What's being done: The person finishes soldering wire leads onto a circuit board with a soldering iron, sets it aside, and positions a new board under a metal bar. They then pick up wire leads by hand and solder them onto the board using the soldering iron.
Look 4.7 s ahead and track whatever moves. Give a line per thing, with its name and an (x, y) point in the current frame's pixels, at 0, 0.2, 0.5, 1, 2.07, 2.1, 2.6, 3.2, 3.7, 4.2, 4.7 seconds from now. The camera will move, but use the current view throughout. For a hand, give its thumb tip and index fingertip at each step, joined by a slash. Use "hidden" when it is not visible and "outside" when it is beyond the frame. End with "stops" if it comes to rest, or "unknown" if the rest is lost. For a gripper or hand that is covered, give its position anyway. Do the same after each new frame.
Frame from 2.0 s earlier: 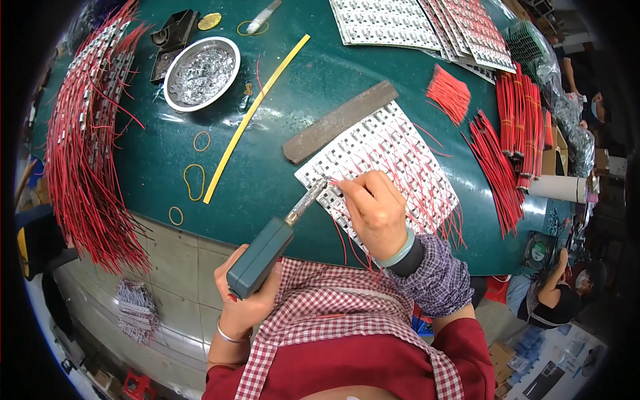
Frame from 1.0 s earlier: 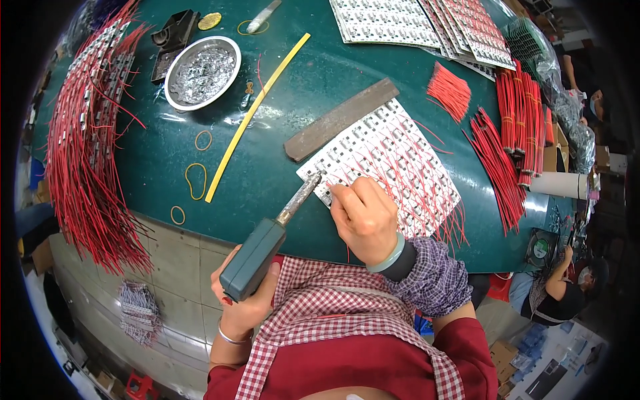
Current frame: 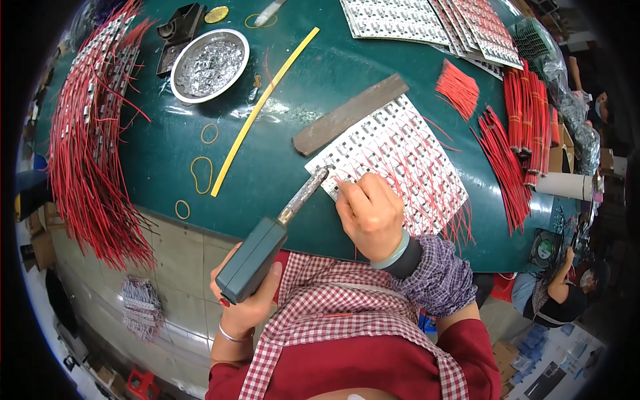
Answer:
teal soldering gun: (263, 246) (262, 245) (257, 249) (267, 252) (271, 250) (271, 250) (261, 254) (261, 256) (263, 254) (268, 255) (249, 256)
small bunch of short red wire leads: (337, 181) (338, 182) (335, 187) (331, 186) (331, 186) (331, 186) (333, 188) (327, 193) stops
left hand: (274, 269)/(267, 253) (276, 266)/(266, 250) (272, 268)/(261, 251) (277, 273)/(270, 259) (278, 270)/(273, 258) (278, 270)/(274, 257) (274, 274)/(265, 259) (273, 275)/(263, 260) (274, 275)/(265, 262) (274, 273)/(268, 267) (264, 275)/(253, 259)
right hand: (345, 192)/(342, 186) (346, 192)/(343, 186) (346, 196)/(341, 187) (346, 196)/(340, 187) (345, 194)/(340, 187) (345, 194)/(340, 187) (346, 196)/(342, 189) (336, 197)/(339, 204) (333, 198)/(339, 203) stops

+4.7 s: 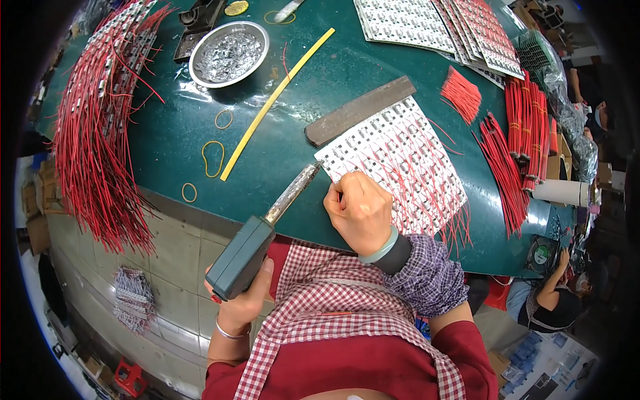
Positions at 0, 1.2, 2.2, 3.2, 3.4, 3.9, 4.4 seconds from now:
teal soldering gun: (253, 244) (224, 206) (170, 213) (191, 199) (193, 199) (190, 205) (179, 195)
white circuit board panel covered in red leads: (396, 170) (382, 176) (483, 30) stops
white circuit board panel: (403, 20) (403, 20) (403, 20) (403, 20) (403, 8) (426, 1) (441, 197)
left hand: (266, 264)/(257, 247) (259, 221)/(244, 208) (206, 224)/(184, 207) (231, 212)/(213, 200) (231, 210)/(205, 196) (232, 220)/(210, 210) (216, 204)/(195, 188)
right hand: (337, 187)/(344, 193) (419, 177)/(430, 154) (476, 22)/(466, 13) (386, 48)/(378, 27) (390, 44)/(384, 30) (430, 34)/(429, 21) (429, 239)/(434, 236)

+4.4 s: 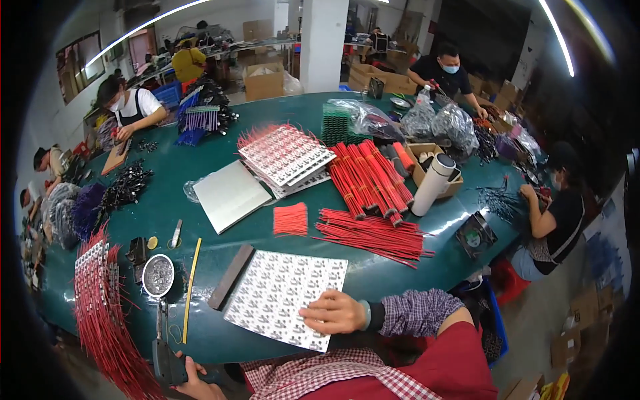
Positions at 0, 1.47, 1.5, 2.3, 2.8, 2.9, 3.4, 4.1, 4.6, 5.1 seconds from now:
teal soldering gun: (165, 353) (159, 381) (158, 381) (158, 370) (170, 354) (174, 343) (184, 322) (201, 304) (202, 311) (234, 329)
white circuit board panel: (288, 297) (248, 296) stops
dark flat metal bar: (231, 276) (237, 277) (237, 277) (252, 298) (226, 282) stops
small bunch of short red wire leads: hidden hidden hidden hidden hidden hidden hidden hidden (289, 221) (312, 270)
left hand: (186, 355)/(174, 350) (177, 383)/(166, 379) (177, 382)/(166, 378) (180, 372)/(165, 368) (194, 361)/(177, 352) (199, 351)/(181, 341) (210, 334)/(192, 320) (223, 316)/(206, 303) (223, 324)/(206, 309) (251, 344)/(238, 330)
right hand: (314, 324)/(310, 320) (243, 279)/(227, 279) (242, 279)/(226, 279) (264, 301)/(242, 298) (291, 328)/(266, 314) (283, 326)/(261, 313) (276, 239)/(269, 231) (293, 217)/(290, 216) (296, 226)/(293, 224) (319, 280)/(317, 277)

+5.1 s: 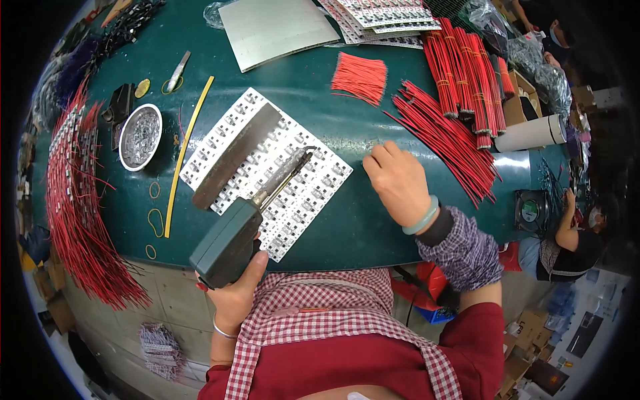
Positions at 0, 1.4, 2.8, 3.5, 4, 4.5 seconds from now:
teal soldering gun: (238, 229) (271, 233) (287, 234) (286, 234) (281, 236) (273, 241)
small bunch of short red wire leads: (368, 157) (347, 180) stops
left hand: (260, 255)/(244, 230) (285, 255)/(277, 248) (293, 254)/(286, 247) (292, 254)/(286, 244) (291, 255)/(285, 249) (286, 261)/(278, 253)
right hand: (373, 175)/(373, 169) (359, 194)/(353, 179) (356, 196)/(353, 183) (355, 195)/(353, 184) (355, 194)/(353, 182) (358, 189)/(356, 181)

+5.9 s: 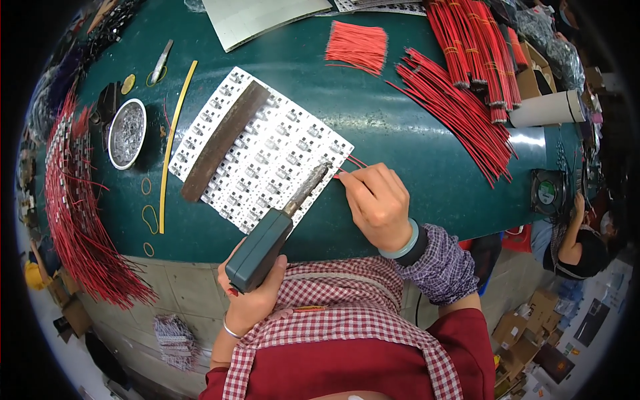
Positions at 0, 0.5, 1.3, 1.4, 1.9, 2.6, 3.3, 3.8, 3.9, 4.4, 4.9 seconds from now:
teal soldering gun: (269, 238) (277, 238) (264, 246) (264, 246) (273, 249) (264, 253) (272, 252) (264, 256) (263, 257) (267, 262) (243, 264)
small bunch of short red wire leads: (345, 170) (344, 169) (341, 176) (340, 177) (339, 178) (339, 179) (337, 179) (336, 181) (335, 184) (333, 187) (341, 183)
left hand: (281, 257)/(270, 242) (286, 256)/(277, 245) (278, 264)/(269, 251) (279, 264)/(269, 252) (279, 267)/(274, 261) (276, 271)/(270, 260) (279, 269)/(275, 267) (276, 272)/(268, 261) (275, 273)/(267, 263) (273, 278)/(268, 272) (265, 280)/(257, 272)
right hand: (350, 185)/(347, 177) (350, 188)/(345, 175) (347, 193)/(343, 182) (344, 197)/(340, 187) (344, 197)/(338, 186) (344, 197)/(339, 186) (343, 197)/(337, 189) (342, 196)/(335, 188) (341, 201)/(336, 194) stops

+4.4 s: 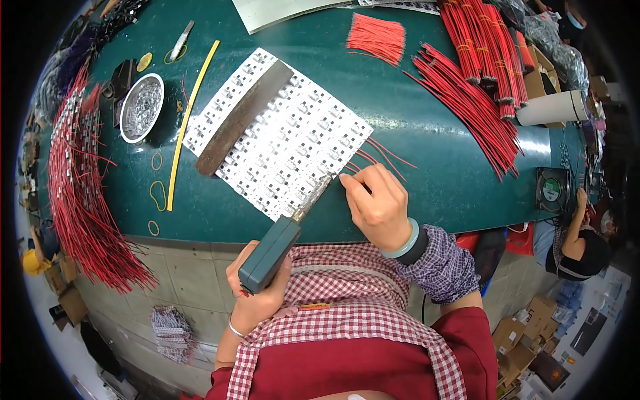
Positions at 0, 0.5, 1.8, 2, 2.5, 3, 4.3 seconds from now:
teal soldering gun: (279, 243) (253, 245) (244, 233) (245, 232) (246, 231) (244, 233) (274, 250)
small bunch of short red wire leads: (353, 166) (361, 162) (372, 168) stops
small bunch of short red wire leads: hidden hidden hidden hidden (372, 32) (365, 65) (337, 185)
left hand: (284, 261)/(280, 253) (275, 264)/(267, 254) (264, 247)/(257, 244) (266, 248)/(256, 246) (268, 252)/(258, 245) (259, 251)/(248, 234) (281, 270)/(278, 258)
right hand: (352, 188)/(348, 180) (353, 187)/(349, 177) (375, 46)/(373, 44) (374, 48)/(370, 45) (376, 44)/(372, 37) (367, 89)/(370, 86) (351, 195)/(346, 184)

